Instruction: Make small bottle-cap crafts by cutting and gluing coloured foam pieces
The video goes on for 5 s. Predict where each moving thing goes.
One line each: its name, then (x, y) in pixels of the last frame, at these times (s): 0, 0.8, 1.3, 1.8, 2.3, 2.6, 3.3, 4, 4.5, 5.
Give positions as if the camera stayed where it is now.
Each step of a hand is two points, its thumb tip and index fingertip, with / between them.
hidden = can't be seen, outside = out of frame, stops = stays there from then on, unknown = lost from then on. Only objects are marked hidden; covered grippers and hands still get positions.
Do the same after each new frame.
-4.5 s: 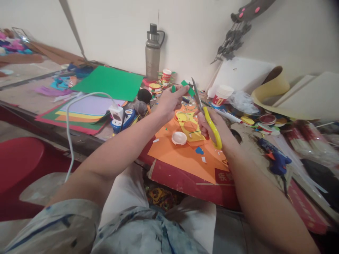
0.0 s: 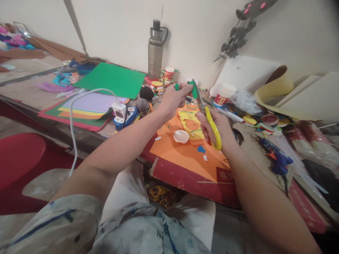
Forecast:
yellow and red handled scissors: (206, 117) (210, 113) (209, 114) (208, 115) (208, 116) (207, 116) (218, 111) (228, 107) (224, 105) (208, 112)
green foam leaf: (194, 90) (196, 91) (195, 90) (193, 90) (194, 90) (194, 90) (194, 89) (206, 105) (202, 95) (194, 86)
green foam strip: (177, 87) (177, 89) (176, 89) (174, 87) (175, 87) (175, 87) (175, 87) (189, 97) (184, 92) (178, 87)
left hand: (194, 83)/(186, 90) (192, 88)/(185, 93) (192, 89)/(185, 93) (188, 88)/(180, 91) (191, 87)/(181, 90) (192, 87)/(182, 88) (193, 85)/(185, 88) (210, 104)/(203, 99) (205, 90)/(193, 98) (198, 80)/(189, 88)
right hand: (191, 114)/(203, 121) (199, 106)/(202, 112) (198, 108)/(201, 114) (199, 109)/(200, 116) (198, 109)/(200, 117) (196, 111)/(200, 118) unknown

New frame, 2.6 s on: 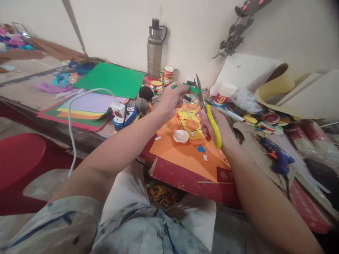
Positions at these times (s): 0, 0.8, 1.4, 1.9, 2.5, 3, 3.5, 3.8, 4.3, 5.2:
yellow and red handled scissors: (207, 115) (218, 111) (229, 107) (224, 104) (208, 111) (207, 111) (209, 118) (205, 123) (211, 128) (211, 128)
green foam leaf: (193, 90) (193, 88) (206, 104) (201, 94) (194, 85) (194, 85) (197, 96) (198, 105) (201, 111) hidden
green foam strip: (174, 86) (174, 86) (188, 96) (184, 91) (177, 86) (178, 86) (182, 93) (185, 99) (189, 105) hidden
left hand: (192, 86)/(182, 88) (192, 84)/(184, 87) (210, 103)/(203, 99) (205, 89)/(193, 97) (198, 78)/(188, 88) (197, 79)/(186, 89) (205, 92)/(190, 98) (205, 106)/(191, 108) (205, 119)/(199, 115) (183, 110)/(183, 108)

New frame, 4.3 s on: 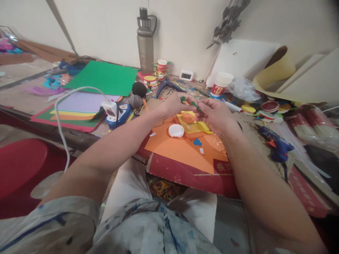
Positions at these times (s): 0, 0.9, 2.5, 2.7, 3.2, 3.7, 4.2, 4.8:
green foam leaf: (194, 104) hidden (185, 118) stops
orange foam circle: (188, 119) (188, 119) (198, 89) (201, 92) (200, 93) (200, 93) (198, 101) (196, 100)
left hand: (199, 112)/(193, 108) (178, 104)/(178, 103) (185, 93)/(196, 92) (188, 95)/(198, 93) (203, 93)/(191, 97) (204, 94)/(192, 95) (202, 87)/(197, 102) (204, 100)/(195, 102)
right hand: (192, 101)/(197, 105) (185, 120)/(189, 115) (211, 89)/(197, 99) (199, 96)/(202, 100) (202, 95)/(202, 103) (207, 92)/(205, 85) (201, 97)/(206, 101) (197, 99)/(203, 101)

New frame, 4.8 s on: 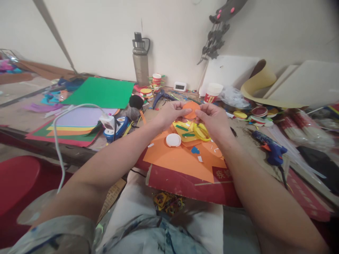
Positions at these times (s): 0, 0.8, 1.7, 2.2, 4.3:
orange foam circle: (191, 110) (183, 110) (184, 113) (187, 115) (178, 106)
blue hot glue gun: (271, 146) (271, 146) (272, 146) hidden (213, 103)
left hand: (198, 110)/(190, 112) (187, 111)/(182, 109) (189, 112)/(183, 110) (195, 117)/(187, 114) (178, 105)/(174, 102)
right hand: (192, 109)/(197, 110) (221, 98)/(218, 100) (263, 152)/(278, 160) unknown

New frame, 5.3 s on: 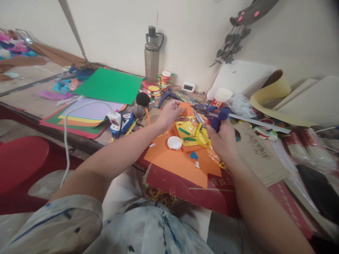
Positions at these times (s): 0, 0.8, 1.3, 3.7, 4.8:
orange foam circle: (185, 109) (187, 111) (188, 111) (179, 102) (181, 103)
blue hot glue gun: (216, 115) (213, 115) (215, 114) (272, 147) (261, 151)
left hand: (186, 108)/(182, 105) (190, 108)/(187, 107) (191, 109)/(188, 107) (179, 102)/(178, 100) (180, 102)/(180, 100)
right hand: (206, 126)/(210, 117) (205, 126)/(208, 117) (206, 125)/(210, 118) (263, 147)/(278, 158) (188, 132)/(188, 130)

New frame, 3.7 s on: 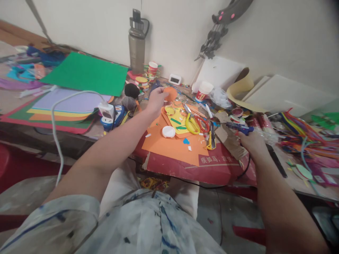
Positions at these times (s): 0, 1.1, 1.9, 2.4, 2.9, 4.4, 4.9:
green foam leaf: (175, 121) (175, 120) (191, 102) (192, 102) (190, 103) (188, 104) (187, 101)
orange foam circle: (170, 94) (172, 95) (179, 105) (181, 108) (182, 110) stops
blue hot glue gun: (242, 129) (236, 132) stops
left hand: (170, 94)/(169, 92) (171, 94)/(170, 92) (181, 104)/(181, 102) (181, 107)/(184, 104) (182, 109)/(186, 106) (183, 109)/(182, 109) (184, 107)/(181, 107)
right hand: (236, 130)/(246, 137) (178, 122)/(178, 120) (188, 104)/(190, 104) (189, 104)/(192, 103) (188, 105)/(189, 107) (187, 105)/(188, 106) (184, 107)/(185, 109)

